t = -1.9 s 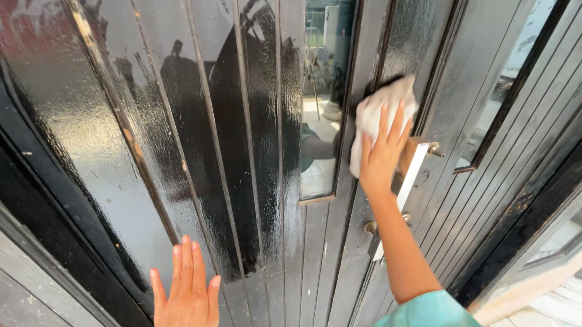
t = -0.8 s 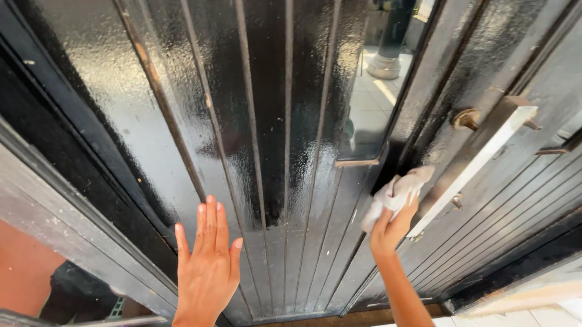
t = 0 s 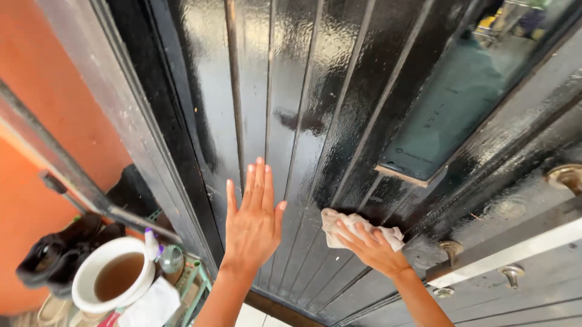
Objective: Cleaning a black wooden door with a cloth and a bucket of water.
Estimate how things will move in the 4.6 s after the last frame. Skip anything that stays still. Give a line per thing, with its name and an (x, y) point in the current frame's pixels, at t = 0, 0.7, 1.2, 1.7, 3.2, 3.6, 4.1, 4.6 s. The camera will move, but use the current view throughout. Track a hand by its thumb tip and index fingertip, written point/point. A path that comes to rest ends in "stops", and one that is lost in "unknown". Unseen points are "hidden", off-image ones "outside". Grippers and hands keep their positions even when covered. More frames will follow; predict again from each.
crumpled white cleaning cloth: (359, 231) (327, 239) (336, 171) (285, 240) (241, 136) (243, 194) (248, 224) (296, 110)
left hand: (281, 202)/(263, 167) (259, 224)/(240, 193) (228, 237)/(207, 209) (210, 249)/(189, 221) (194, 258)/(172, 234) (189, 262)/(167, 239) (194, 265)/(173, 241) (208, 251)/(186, 226)
right hand: (357, 240)/(339, 227) (324, 247)/(310, 232) (329, 188)/(314, 177) (289, 250)/(273, 242) (229, 166)/(217, 149) (247, 200)/(224, 189) (245, 234)/(233, 221) (323, 125)/(311, 110)

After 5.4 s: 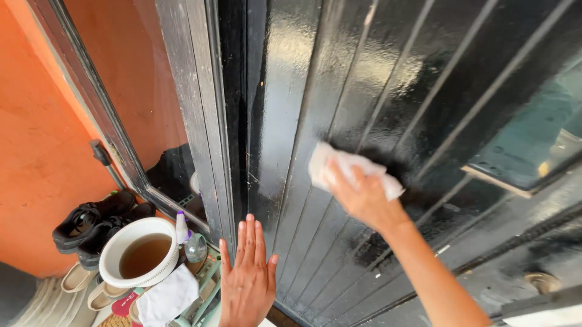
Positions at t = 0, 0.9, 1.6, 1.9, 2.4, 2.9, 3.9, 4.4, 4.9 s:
crumpled white cleaning cloth: (350, 172) (373, 231) (509, 205) (473, 230) (476, 222) (467, 225) (433, 231) (522, 238) outside
left hand: (272, 254)/(253, 222) (286, 262)/(270, 231) (314, 262)/(302, 228) (316, 265)/(305, 231) (315, 267)/(303, 233) (309, 267)/(298, 236) (302, 270)/(292, 245) (308, 260)/(300, 233) (311, 256)/(303, 229)
right hand: (349, 183)/(332, 169) (368, 243)/(356, 225) (472, 206)/(521, 193) (452, 239)/(473, 220) (450, 237)/(458, 214) (444, 236)/(449, 217) (430, 239)/(416, 222) (514, 233)/(509, 221) outside

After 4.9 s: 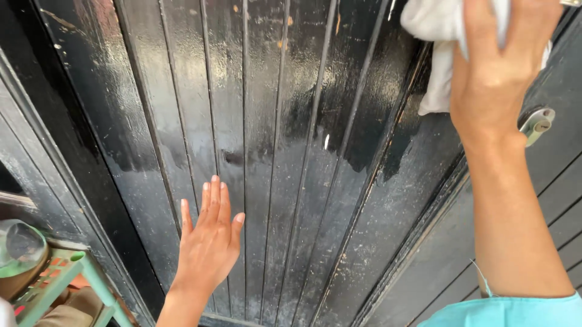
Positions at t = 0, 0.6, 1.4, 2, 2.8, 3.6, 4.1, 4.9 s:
crumpled white cleaning cloth: (459, 36) (399, 144) (360, 222) (406, 105) (308, 220) (277, 269) (280, 114) (238, 221)
left hand: (239, 217)/(220, 186) (251, 215)/(231, 185) (262, 250)/(244, 221) (241, 261)/(221, 234) (228, 275)/(207, 251) (206, 290)/(184, 265) (189, 295)/(164, 271) (177, 301)/(151, 278)
right hand: (471, 54)/(467, 1) (400, 161)/(387, 134) (371, 233)/(344, 220) (407, 120)/(404, 88) (315, 234)/(302, 227) (281, 278)/(261, 267) (270, 122)/(257, 103) (242, 235)/(223, 223)

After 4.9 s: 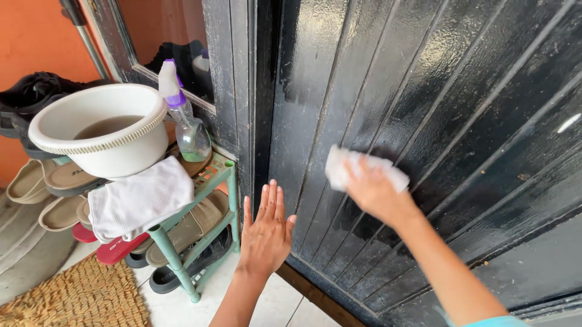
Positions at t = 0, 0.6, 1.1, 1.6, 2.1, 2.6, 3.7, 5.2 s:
crumpled white cleaning cloth: (362, 171) (331, 161) (328, 189) (321, 70) (301, 174) (326, 72) (289, 88) (277, 234)
left hand: (291, 217)/(276, 188) (279, 216)/(264, 189) (271, 219)/(254, 194) (266, 220)/(251, 195) (262, 221)/(246, 197) (262, 222)/(246, 199) (262, 224)/(250, 201) (268, 233)/(259, 216)
right hand: (360, 186)/(348, 167) (325, 178)/(312, 157) (326, 203)/(317, 187) (318, 93)/(298, 69) (298, 186)/(285, 169) (307, 64)/(314, 47) (281, 77)/(289, 71) (274, 237)/(284, 223)

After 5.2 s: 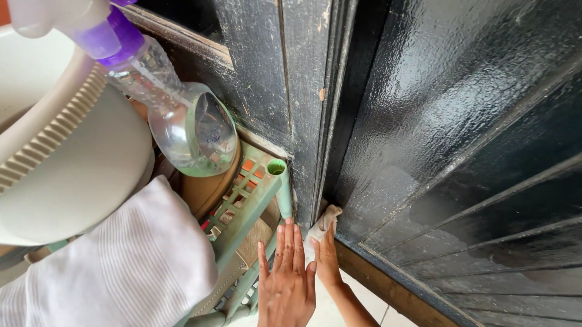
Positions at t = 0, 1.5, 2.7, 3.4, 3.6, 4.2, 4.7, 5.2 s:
crumpled white cleaning cloth: (320, 231) (319, 238) (442, 134) (359, 216) (354, 221) (351, 223) (345, 229) (339, 233)
left hand: (311, 261)/(292, 227) (314, 262)/(292, 228) (307, 279)/(285, 242) (303, 268)/(280, 236) (302, 266)/(280, 234) (304, 263)/(283, 233) (317, 261)/(293, 231) (318, 257)/(294, 228)
right hand: (315, 236)/(330, 214) (323, 232)/(319, 222) (398, 154)/(379, 124) (354, 228)/(328, 210) (353, 232)/(329, 216) (347, 234)/(328, 218) (345, 240)/(333, 227) (347, 241)/(333, 231)

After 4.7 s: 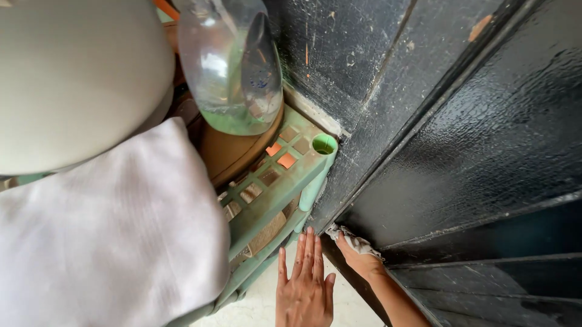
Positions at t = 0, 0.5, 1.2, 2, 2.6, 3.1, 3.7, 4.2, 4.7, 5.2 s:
crumpled white cleaning cloth: (355, 243) (346, 245) (353, 242) (407, 256) outside (421, 300) (407, 281) (388, 278) outside (403, 280)
left hand: (333, 274)/(313, 236) (333, 270)/(313, 233) (335, 268)/(316, 232) (341, 275)/(323, 234) (342, 283)/(326, 243) (358, 295)/(341, 256) (357, 291)/(341, 253) (354, 281)/(336, 244) (352, 283)/(338, 246) (350, 294)/(340, 252)
right hand: (352, 253)/(342, 238) (353, 255)/(340, 242) (349, 248)/(339, 233) (406, 272)/(392, 244) (573, 256)/(544, 218) (417, 311)/(399, 285) (396, 288)/(384, 265) (393, 289)/(383, 274) outside (401, 290)/(388, 268)

